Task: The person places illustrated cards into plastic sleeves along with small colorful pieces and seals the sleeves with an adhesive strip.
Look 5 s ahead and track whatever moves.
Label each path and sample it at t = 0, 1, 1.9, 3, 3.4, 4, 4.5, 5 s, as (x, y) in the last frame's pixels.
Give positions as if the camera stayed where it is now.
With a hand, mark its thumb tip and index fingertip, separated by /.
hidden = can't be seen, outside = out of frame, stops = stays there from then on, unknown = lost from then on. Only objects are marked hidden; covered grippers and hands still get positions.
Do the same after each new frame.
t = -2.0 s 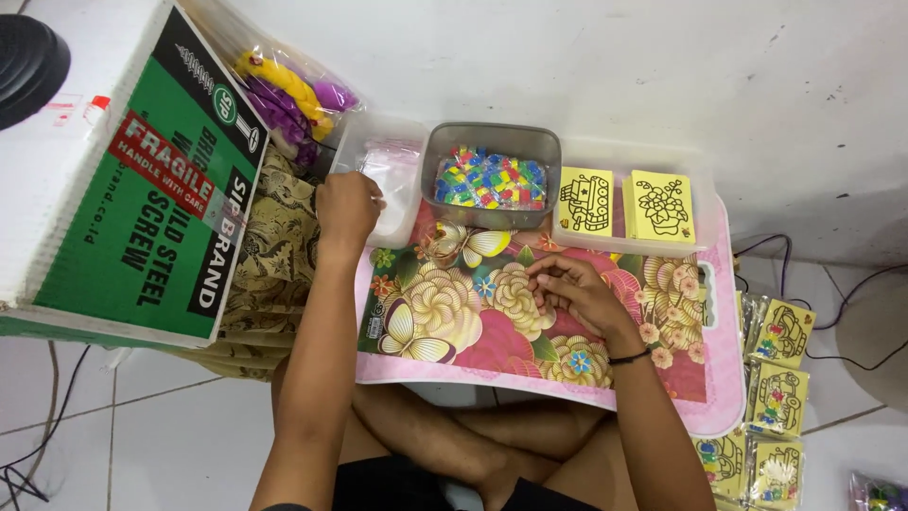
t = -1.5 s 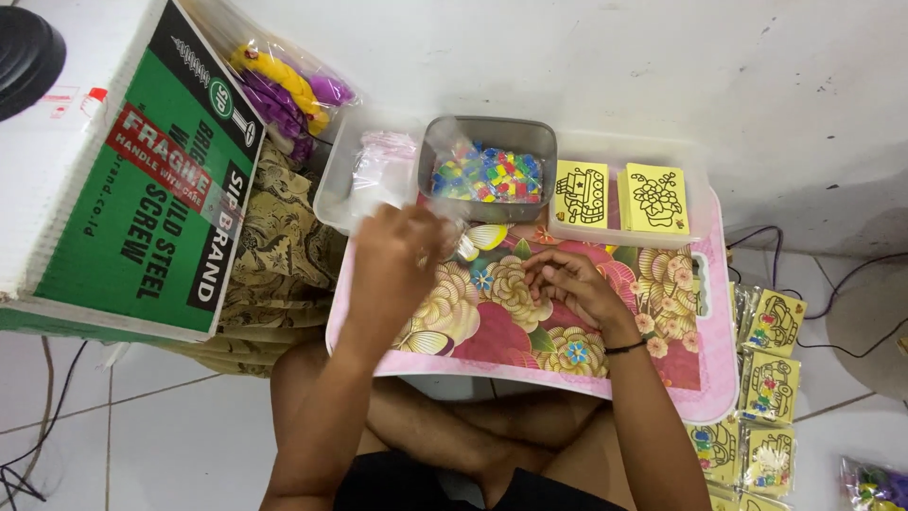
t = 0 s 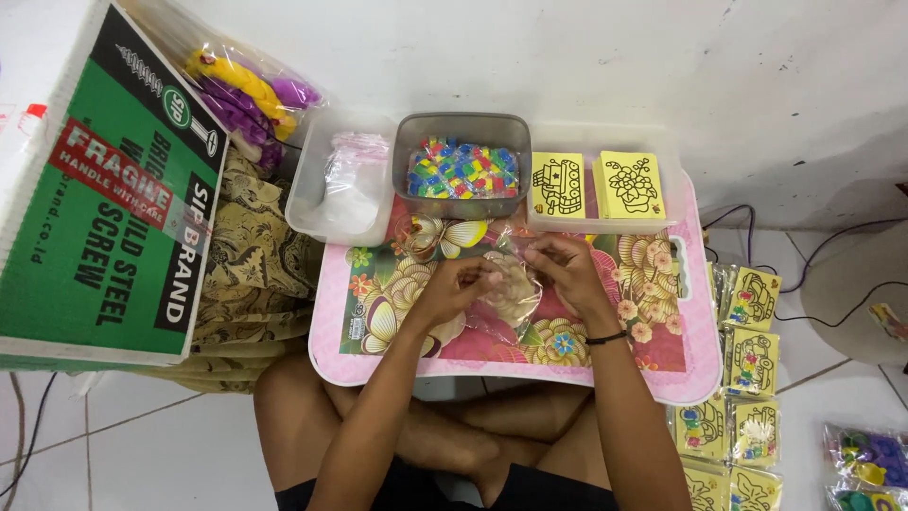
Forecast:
clear plastic sleeve: (508, 281) (512, 272) (512, 279) (500, 294) (499, 296) (498, 310) (495, 309) (493, 295)
yellow tank picture card: (558, 186) (558, 186) (558, 186) (559, 189) (557, 186) (594, 231) (584, 258) (573, 260)
right hand: (526, 251)/(527, 254) (552, 240)/(550, 236) (604, 182)/(603, 177) (563, 201)/(545, 155) (562, 199)/(545, 148) (634, 219)/(641, 206) (615, 249)/(617, 245) (606, 251)/(610, 244)

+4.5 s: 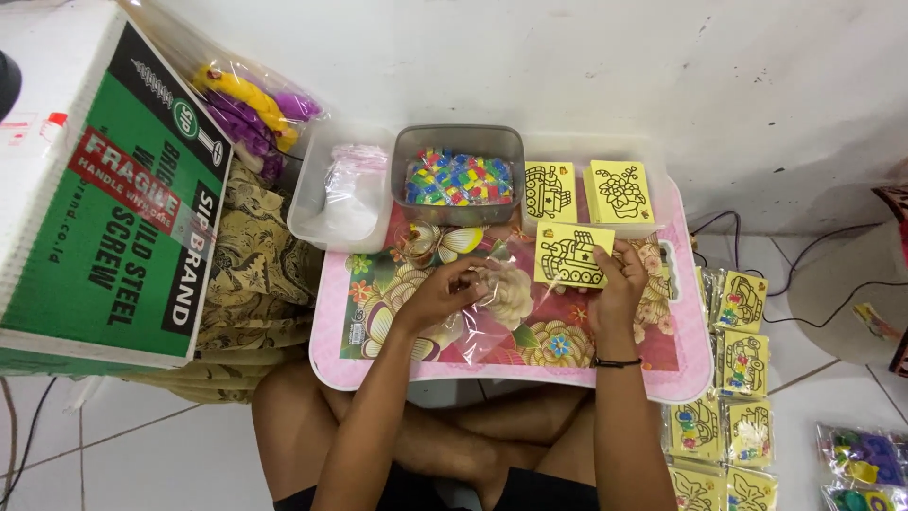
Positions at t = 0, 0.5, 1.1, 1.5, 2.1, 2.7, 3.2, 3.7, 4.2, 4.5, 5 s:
clear plastic sleeve: (488, 305) (487, 292) (476, 299) (475, 305) (488, 286) (507, 262) (515, 263) (517, 269) stops
yellow tank picture card: (573, 255) (563, 258) (541, 270) (528, 275) (523, 263) (519, 259) (507, 263) (505, 269) (503, 275) stops
left hand: (483, 290)/(495, 266) (483, 289)/(492, 266) (484, 283)/(492, 273) (481, 280)/(491, 275) (469, 271)/(484, 255) (474, 266)/(472, 227) (471, 268)/(473, 246) (477, 270)/(471, 273) (472, 269)/(480, 255) (473, 268)/(480, 251) (473, 280)/(481, 261)
right hand: (603, 246)/(605, 243) (595, 249)/(598, 243) (565, 255)/(580, 237) (553, 257)/(558, 240) (552, 256)/(560, 234) (564, 253)/(560, 251) (541, 270)/(546, 262) (543, 267)/(552, 246) (540, 270)/(551, 257) (540, 270)/(556, 253) (545, 264)/(558, 256)

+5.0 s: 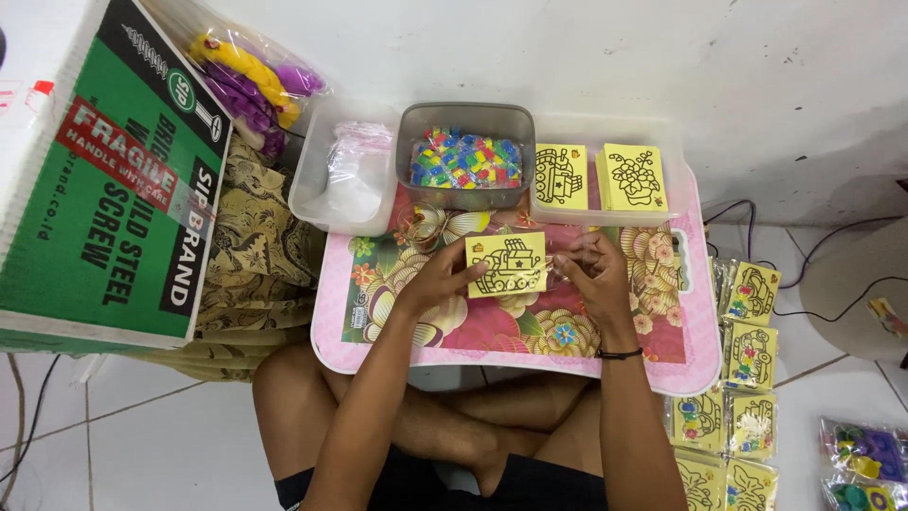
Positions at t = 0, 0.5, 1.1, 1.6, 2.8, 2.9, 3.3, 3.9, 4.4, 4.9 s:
clear plastic sleeve: (522, 264) (517, 257) (536, 250) (533, 246) (517, 253) (518, 257) (516, 247) (516, 250) (515, 252) (517, 261)
yellow tank picture card: (506, 264) (499, 259) (500, 265) (514, 247) (495, 255) (497, 258) (495, 250) (495, 250) (495, 251) (499, 260)
small thin wooden stick: hidden hidden hidden hidden (605, 221) (607, 232) (582, 249) (555, 249) hidden hidden
left hand: (482, 270)/(491, 251) (479, 266)/(485, 244) (474, 273)/(481, 260) (474, 276)/(485, 263) (476, 262)/(479, 248) (477, 264)/(479, 252) (477, 255)/(479, 250) (473, 253)/(474, 225) (471, 249)/(474, 219) (482, 265)/(478, 223)
right hand: (558, 256)/(571, 247) (589, 237)/(597, 229) (433, 220)/(431, 221) (408, 226)/(415, 223) (629, 216)/(634, 218) (635, 230)/(641, 233) (598, 239)/(608, 230) (561, 250)/(573, 243) (538, 260)/(547, 255) (530, 277)/(536, 266)

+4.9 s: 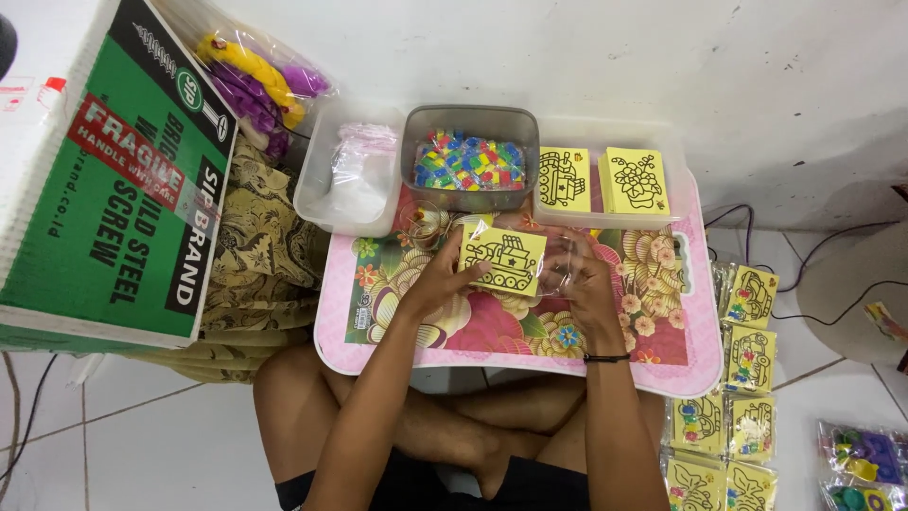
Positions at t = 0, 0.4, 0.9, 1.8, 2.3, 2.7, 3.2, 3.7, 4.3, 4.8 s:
clear plastic sleeve: (521, 261) (517, 261) (514, 258) (517, 256) (516, 257) (514, 254) (517, 251) (510, 247) (516, 249) (519, 254)
left hand: (486, 265)/(482, 223) (488, 266)/(483, 228) (489, 268)/(481, 225) (484, 259)/(477, 222) (478, 255)/(473, 220) stops
right hand: (534, 277)/(540, 266) (530, 278)/(536, 266) (558, 259)/(537, 267) (552, 270)/(524, 257) (531, 288)/(515, 265) (570, 253)/(552, 258) (625, 200)/(607, 213) (496, 160)/(493, 155) (517, 155)/(517, 147) (607, 249)/(596, 236)

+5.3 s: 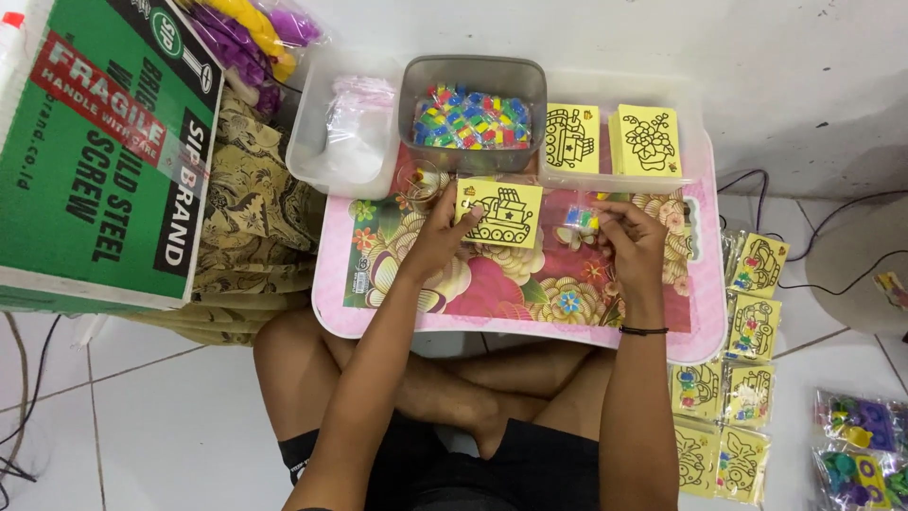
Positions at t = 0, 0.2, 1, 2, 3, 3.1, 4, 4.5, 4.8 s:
clear plastic sleeve: (521, 216) (519, 220) (519, 228) (523, 239) (526, 234) (526, 235) (530, 238) (524, 224) (520, 226)
yellow tank picture card: (498, 213) (498, 219) (503, 228) (506, 238) (509, 231) (508, 232) (513, 235) (504, 224) (501, 226)
small packet of colorful pieces: (582, 219) (556, 226) (511, 221) (509, 229) (509, 224) (508, 223) (505, 223) (496, 214) (493, 214)
left hand: (479, 211)/(469, 179) (475, 214)/(472, 182) (491, 233)/(483, 196) (482, 228)/(488, 208) (479, 221)/(485, 197) (480, 222)/(486, 198) (483, 226)/(486, 197) (475, 216)/(481, 196) (474, 220)/(478, 196)
right hand: (603, 218)/(597, 204) (576, 227)/(582, 200) (533, 222)/(550, 197) (526, 233)/(529, 233) (519, 230)/(529, 221) (517, 231)/(527, 222) (530, 217)/(536, 223) (580, 203)/(570, 210) (614, 200)/(599, 213)

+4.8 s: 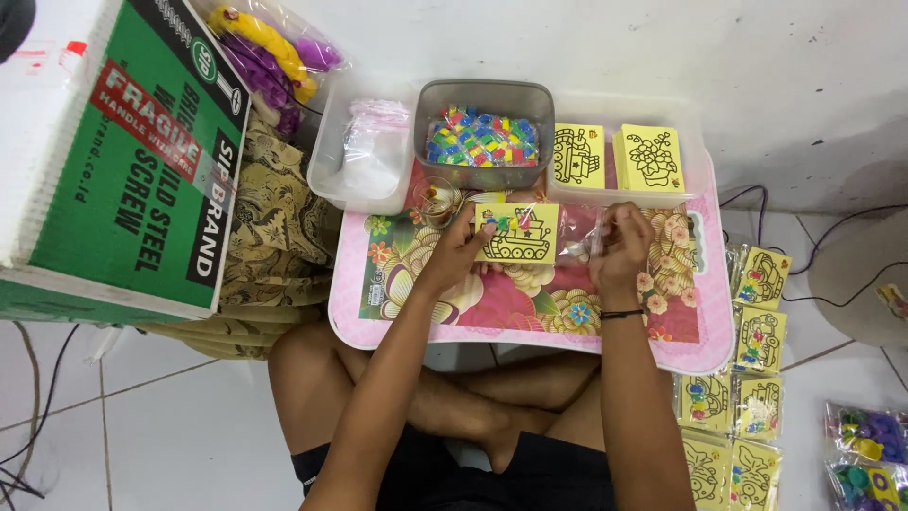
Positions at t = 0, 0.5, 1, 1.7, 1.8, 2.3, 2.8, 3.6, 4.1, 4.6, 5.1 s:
clear plastic sleeve: (533, 233) (530, 233) (522, 235) (547, 228) (543, 234) (511, 224) (515, 221) (519, 221) (517, 222) (522, 228) (523, 256)
yellow tank picture card: (515, 233) (513, 233) (514, 234) (537, 234) (535, 241) (513, 237) (514, 233) (520, 231) (517, 228) (522, 233) (523, 256)
small packet of colorful pieces: (506, 221) (501, 221) (503, 225) (523, 245) (524, 256) (518, 254) (515, 252) (519, 249) (517, 248) (519, 255) (517, 273)
left hand: (489, 228)/(492, 204) (489, 227)/(489, 199) (490, 226)/(495, 207) (498, 244)/(499, 228) (497, 239)/(503, 236) (502, 241)/(501, 206) (499, 237)/(500, 206) (504, 242)/(500, 213) (502, 242)/(502, 214) (496, 236)/(496, 204) (497, 236)/(493, 191)
right hand: (624, 206)/(610, 219) (587, 134)/(582, 146) (497, 179)/(494, 179) (561, 238)/(569, 243) (557, 239)/(562, 232) (547, 250)/(545, 240) (528, 267)/(542, 226) (528, 259)/(543, 224) (538, 254)/(555, 203) (528, 268)/(561, 198) (543, 249)/(583, 189)

